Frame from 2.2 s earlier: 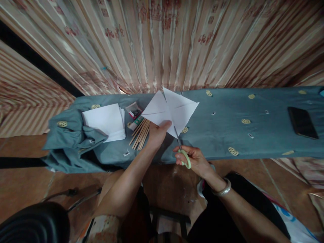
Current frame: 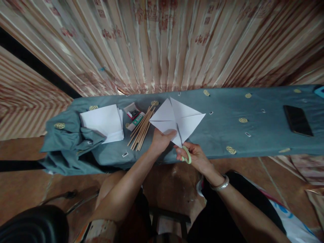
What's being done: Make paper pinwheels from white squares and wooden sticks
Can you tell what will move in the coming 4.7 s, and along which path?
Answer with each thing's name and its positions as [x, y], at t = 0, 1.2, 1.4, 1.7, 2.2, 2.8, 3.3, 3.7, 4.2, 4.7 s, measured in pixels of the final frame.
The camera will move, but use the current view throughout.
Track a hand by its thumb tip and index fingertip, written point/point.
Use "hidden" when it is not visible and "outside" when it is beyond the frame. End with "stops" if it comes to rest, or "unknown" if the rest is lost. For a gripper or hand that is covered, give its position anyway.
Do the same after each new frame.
white paper square with diagonal cuts: [176, 120] [167, 122] [181, 131] stops
green-handled scissors: [184, 147] [218, 132] [225, 123] [225, 124] [220, 125] [218, 125] [215, 127] stops
left hand: [176, 132]/[174, 130] [169, 131]/[165, 123] [180, 140]/[177, 135] [172, 129]/[162, 114] [182, 146]/[183, 136] [181, 144]/[181, 132] [180, 145]/[183, 136] [180, 145]/[184, 137] unknown
right hand: [174, 152]/[176, 154] [213, 136]/[219, 130] [220, 128]/[231, 123] [220, 126]/[228, 121] [219, 129]/[225, 129] [217, 128]/[224, 127] [216, 132]/[222, 134] [191, 125]/[184, 125] [182, 116]/[178, 117] [187, 114]/[184, 110]

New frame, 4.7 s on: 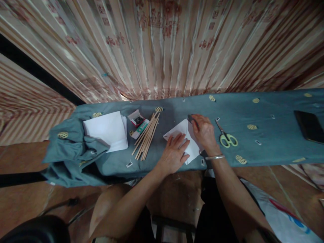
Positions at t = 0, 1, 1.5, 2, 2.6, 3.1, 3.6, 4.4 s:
green and white glue stick: [141, 129] [141, 129] [141, 129] [143, 126] [140, 127] [184, 148] [203, 130] [196, 128]
white glue stick cap: [135, 136] hidden hidden hidden hidden [170, 153] [164, 147] [156, 139]
left hand: [188, 155]/[189, 143] [135, 136]/[137, 129] [135, 136]/[136, 131] [146, 139]/[147, 130] [136, 134]/[136, 129] [177, 156]/[176, 149] [167, 144]/[170, 135] [193, 160]/[190, 145]
right hand: [194, 121]/[190, 116] [188, 133]/[189, 124] [183, 136]/[182, 126] [191, 136]/[188, 128] [189, 138]/[185, 131] [186, 147]/[182, 147] [198, 130]/[197, 129] [188, 131]/[192, 131]

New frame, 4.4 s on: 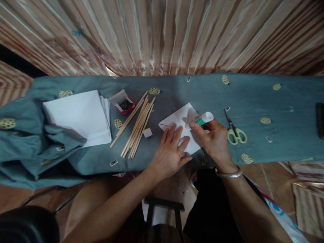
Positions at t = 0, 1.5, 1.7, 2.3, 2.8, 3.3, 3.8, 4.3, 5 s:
green and white glue stick: [201, 120] [196, 127] [196, 126] [217, 115] [204, 126] [178, 135] [176, 136] [176, 138] [138, 131]
white glue stick cap: [148, 133] [148, 133] [148, 133] [148, 133] [150, 132] [152, 131] [155, 135] [159, 140] [125, 140]
left hand: [191, 158]/[189, 140] [191, 158]/[189, 140] [191, 158]/[188, 140] [190, 158]/[189, 139] [155, 138]/[154, 123] [156, 135]/[153, 127] [157, 139]/[159, 129] [161, 144]/[162, 134] [134, 139]/[132, 131]
right hand: [190, 124]/[194, 123] [188, 132]/[188, 126] [190, 131]/[189, 126] [213, 115]/[213, 111] [204, 127]/[202, 126] [185, 137]/[183, 130] [180, 140]/[181, 132] [181, 140]/[180, 133] [179, 142]/[175, 133]

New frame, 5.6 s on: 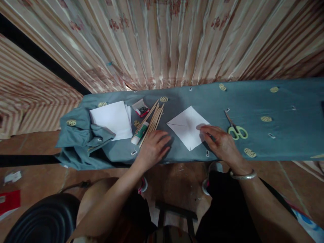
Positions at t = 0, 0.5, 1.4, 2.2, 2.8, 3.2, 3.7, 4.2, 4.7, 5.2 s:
white paper square with diagonal cuts: [191, 127] [191, 126] [191, 132] [190, 131] [190, 130] [190, 131] [190, 131] [189, 131] [191, 132] [186, 133]
left hand: [166, 145]/[168, 137] [183, 140]/[185, 138] [189, 148]/[188, 145] [189, 147]/[193, 144] [188, 146]/[192, 143] [188, 146]/[192, 143] [188, 145]/[192, 143] [188, 145]/[191, 144] [187, 144]/[190, 143] [174, 137]/[182, 134]
right hand: [203, 135]/[197, 131] [206, 142]/[199, 136] [209, 149]/[199, 140] [194, 138]/[194, 140] [194, 137]/[194, 137] [194, 137]/[193, 137] [197, 140]/[188, 131] [197, 142]/[186, 133] [207, 128]/[207, 118] [204, 139]/[204, 131]

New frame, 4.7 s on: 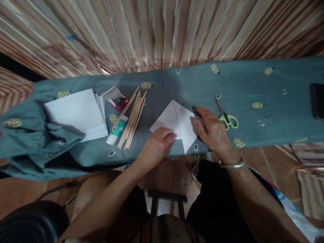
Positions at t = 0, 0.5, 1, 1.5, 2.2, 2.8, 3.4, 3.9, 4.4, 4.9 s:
white paper square with diagonal cuts: [178, 125] [172, 126] [175, 127] [173, 125] stops
left hand: [173, 140]/[176, 138] [158, 132]/[167, 128] [175, 148]/[177, 145] [170, 143]/[174, 136] [166, 141]/[171, 135] [170, 145]/[179, 135] [170, 145]/[179, 134] [172, 145]/[178, 138] [173, 145]/[177, 139] [181, 152]/[177, 140]
right hand: [195, 120]/[195, 108] [192, 133]/[192, 123] [193, 142]/[186, 137] [187, 140]/[181, 139] [179, 132]/[177, 123] [179, 132]/[178, 124] [180, 132]/[176, 125] [181, 135]/[169, 129] [176, 136]/[166, 131] [189, 119]/[184, 108]

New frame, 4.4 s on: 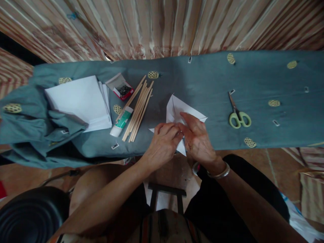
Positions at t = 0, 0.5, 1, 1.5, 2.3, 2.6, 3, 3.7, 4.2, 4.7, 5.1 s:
white paper square with diagonal cuts: [178, 119] [179, 119] [183, 118] [185, 119] [183, 120] [183, 119] [183, 120] [185, 122] [194, 121] [194, 119] [194, 123]
left hand: [179, 140]/[184, 135] [187, 149]/[184, 136] [185, 144]/[183, 134] [189, 143]/[194, 137] [187, 144]/[189, 140] [186, 145]/[188, 142] [186, 147]/[189, 143] [177, 139]/[179, 129] [189, 145]/[194, 137] [180, 124]/[190, 120] [184, 128]/[195, 127]
right hand: [183, 132]/[173, 125] [199, 113]/[193, 102] [200, 115]/[198, 108] [202, 128]/[208, 124] [199, 142]/[190, 131] [198, 142]/[189, 133] [199, 144]/[191, 135] [204, 137]/[197, 130] [201, 127]/[200, 130] [191, 129]/[190, 132] [195, 137]/[195, 140]

